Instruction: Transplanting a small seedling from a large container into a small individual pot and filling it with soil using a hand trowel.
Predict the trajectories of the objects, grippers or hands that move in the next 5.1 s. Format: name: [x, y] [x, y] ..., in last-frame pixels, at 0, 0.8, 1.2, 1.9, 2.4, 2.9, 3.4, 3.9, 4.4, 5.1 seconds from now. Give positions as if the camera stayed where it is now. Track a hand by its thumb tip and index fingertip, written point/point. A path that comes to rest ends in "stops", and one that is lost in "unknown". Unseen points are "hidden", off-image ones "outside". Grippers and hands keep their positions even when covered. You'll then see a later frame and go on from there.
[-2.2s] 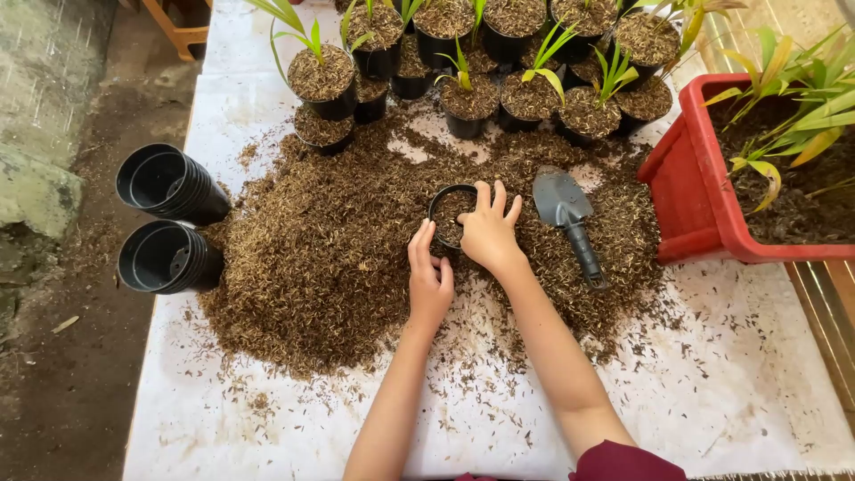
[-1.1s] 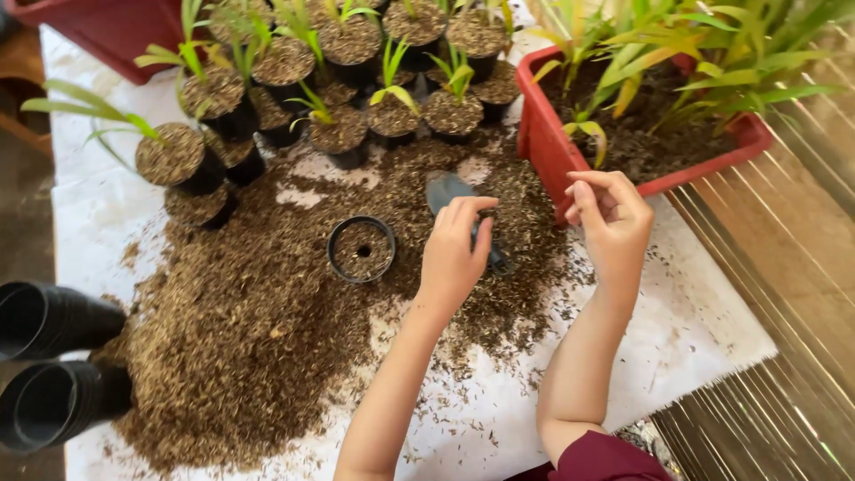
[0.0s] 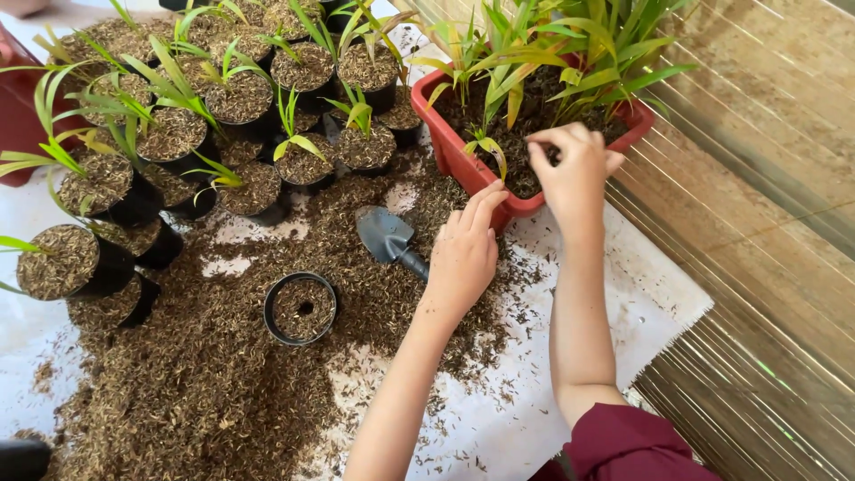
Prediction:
small seedling with two yellow-green leaves: [486, 150] [549, 134] [567, 129] [553, 143] [546, 128] [542, 127] [535, 147] [526, 143] [352, 200] [267, 293]
left hand: [489, 234]/[505, 194] [496, 245]/[510, 201] [492, 245]/[508, 201] [489, 178]/[511, 175] [486, 169]/[516, 145] [486, 168]/[515, 145] [483, 162]/[508, 136] [482, 170]/[509, 143] [427, 211]/[433, 178] [338, 323]/[355, 302]
right hand: [532, 148]/[529, 141] [527, 138]/[533, 138] [553, 128]/[562, 122] [533, 139]/[531, 140] [519, 159]/[525, 123] [512, 147]/[519, 124] [526, 156]/[531, 149] [530, 147]/[539, 134] [475, 176]/[477, 151] [343, 288]/[339, 270]

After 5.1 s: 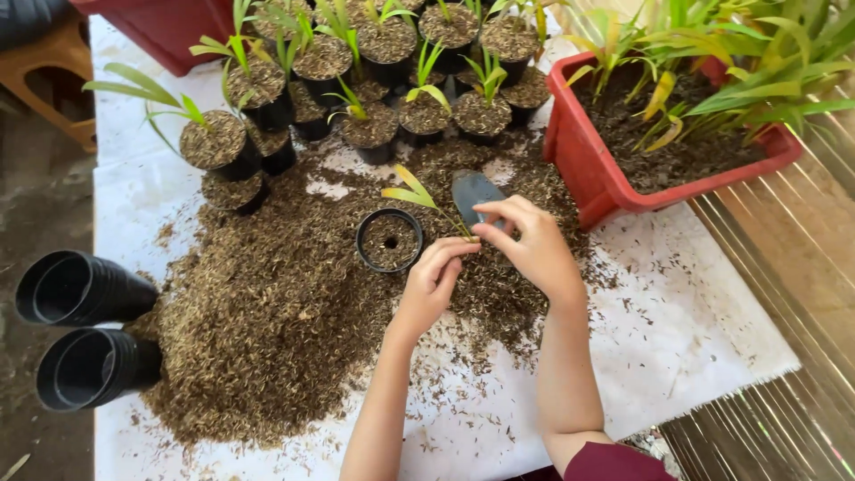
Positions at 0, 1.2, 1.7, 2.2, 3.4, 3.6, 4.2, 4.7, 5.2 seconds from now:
small seedling with two yellow-green leaves: [427, 202] [531, 189] [509, 190] [495, 193] [424, 215] [418, 207] [414, 204] [414, 202] [377, 205]
left hand: [457, 257]/[480, 245] [395, 248]/[406, 235] [403, 249]/[410, 227] [424, 257]/[423, 247] [426, 255]/[421, 248] [425, 254]/[410, 233] [421, 271]/[414, 251] [433, 257]/[436, 247] [421, 249]/[418, 229]
right hand: [475, 228]/[474, 211] [490, 227]/[489, 220] [465, 221]/[461, 222] [468, 224]/[462, 227] [431, 239]/[428, 235] [429, 241]/[430, 226] [472, 241]/[474, 238] [457, 254]/[453, 240] [444, 270]/[443, 263]

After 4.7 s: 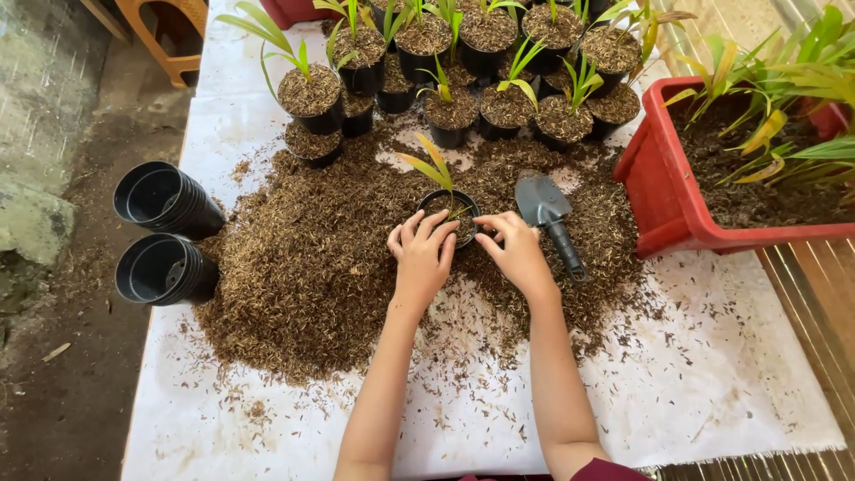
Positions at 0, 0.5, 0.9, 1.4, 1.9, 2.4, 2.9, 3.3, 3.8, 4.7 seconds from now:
small seedling with two yellow-green leaves: [442, 179] [407, 176] stops
dark hand trowel: [550, 220] [550, 220] [550, 220] [550, 220] [550, 220] [547, 211] [570, 198] [572, 201] [598, 201] [572, 214]
left hand: [453, 234]/[457, 226] [443, 225]/[442, 207] [449, 227]/[450, 211] [455, 239]/[448, 212] [452, 249]/[446, 221] stops
right hand: [476, 235]/[474, 222] [461, 250]/[461, 244] [453, 259]/[456, 252] [457, 261]/[460, 252] [510, 241]/[510, 230] [551, 252]/[571, 226] [586, 224]/[590, 203] [588, 205]/[588, 200] [607, 214]/[607, 203] [601, 218]/[588, 217]

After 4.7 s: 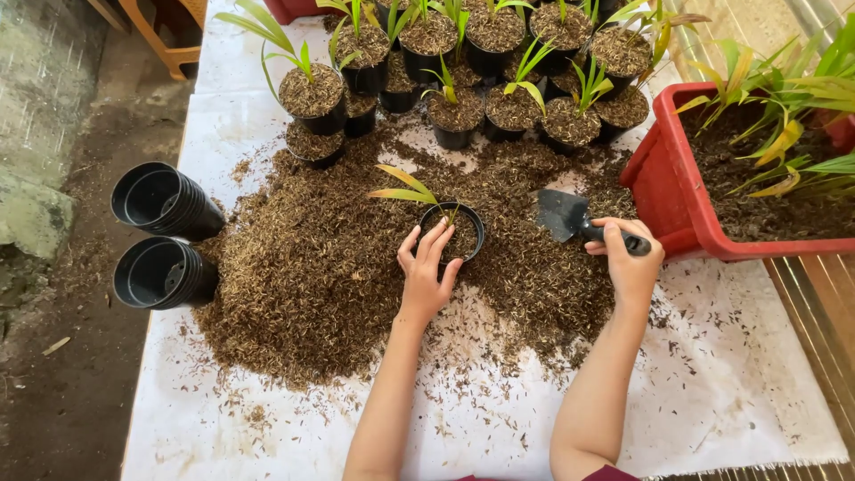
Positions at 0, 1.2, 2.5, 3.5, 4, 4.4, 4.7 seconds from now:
dark hand trowel: [583, 224] [583, 226] [531, 222] [605, 209] [554, 208] [612, 212] [619, 207]
right hand: [610, 226]/[596, 224] [627, 223]/[609, 225] [572, 231]/[560, 230] [632, 225]/[620, 224] [581, 217]/[570, 223] [626, 226]/[619, 224] [627, 222]/[620, 217]

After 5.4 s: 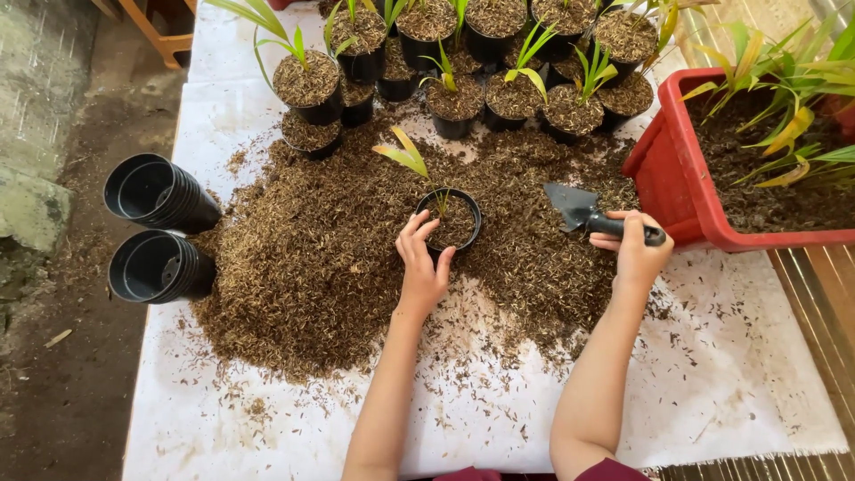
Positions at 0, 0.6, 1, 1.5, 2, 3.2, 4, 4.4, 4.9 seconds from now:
dark hand trowel: [593, 218] [581, 211] [539, 205] [523, 203] [579, 204] [580, 221] [521, 204] [523, 202] [542, 207]
left hand: [452, 246]/[440, 223] [448, 245]/[439, 223] [448, 244]/[433, 221] [448, 245]/[433, 221] [449, 245]/[432, 221] [444, 246]/[416, 208] stops
right hand: [627, 217]/[609, 219] [635, 210]/[613, 214] [585, 207]/[566, 212] [557, 214]/[543, 215] [618, 211]/[603, 214] [633, 214]/[610, 219] [556, 212]/[542, 215] [562, 212]/[549, 215] [597, 206]/[582, 214]

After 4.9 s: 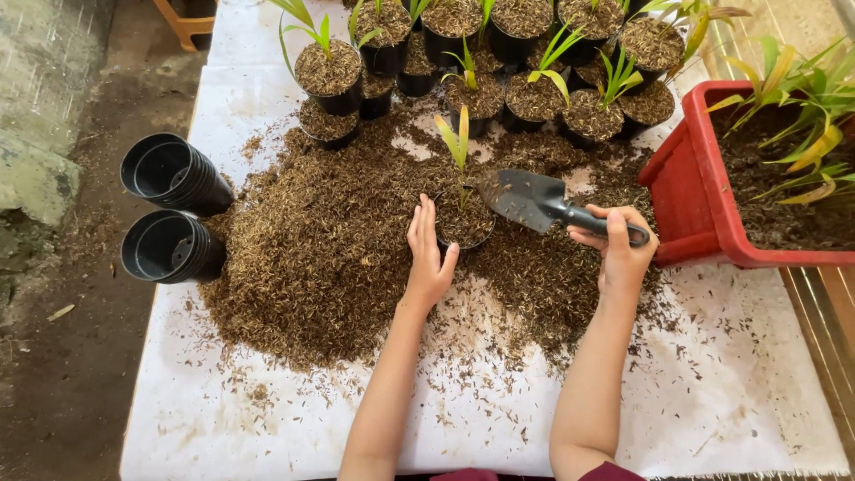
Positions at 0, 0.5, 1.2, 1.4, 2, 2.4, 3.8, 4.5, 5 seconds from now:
dark hand trowel: [557, 210] [582, 210] [581, 209] [580, 207] [591, 213] [588, 244] [596, 227] [589, 230] [528, 235]
right hand: [614, 212]/[597, 219] [612, 216]/[603, 216] [613, 218]/[604, 215] [613, 217]/[603, 215] [640, 220]/[625, 222] [640, 243]/[625, 250] [628, 223]/[609, 226] [650, 216]/[628, 226] [586, 202]/[560, 221]

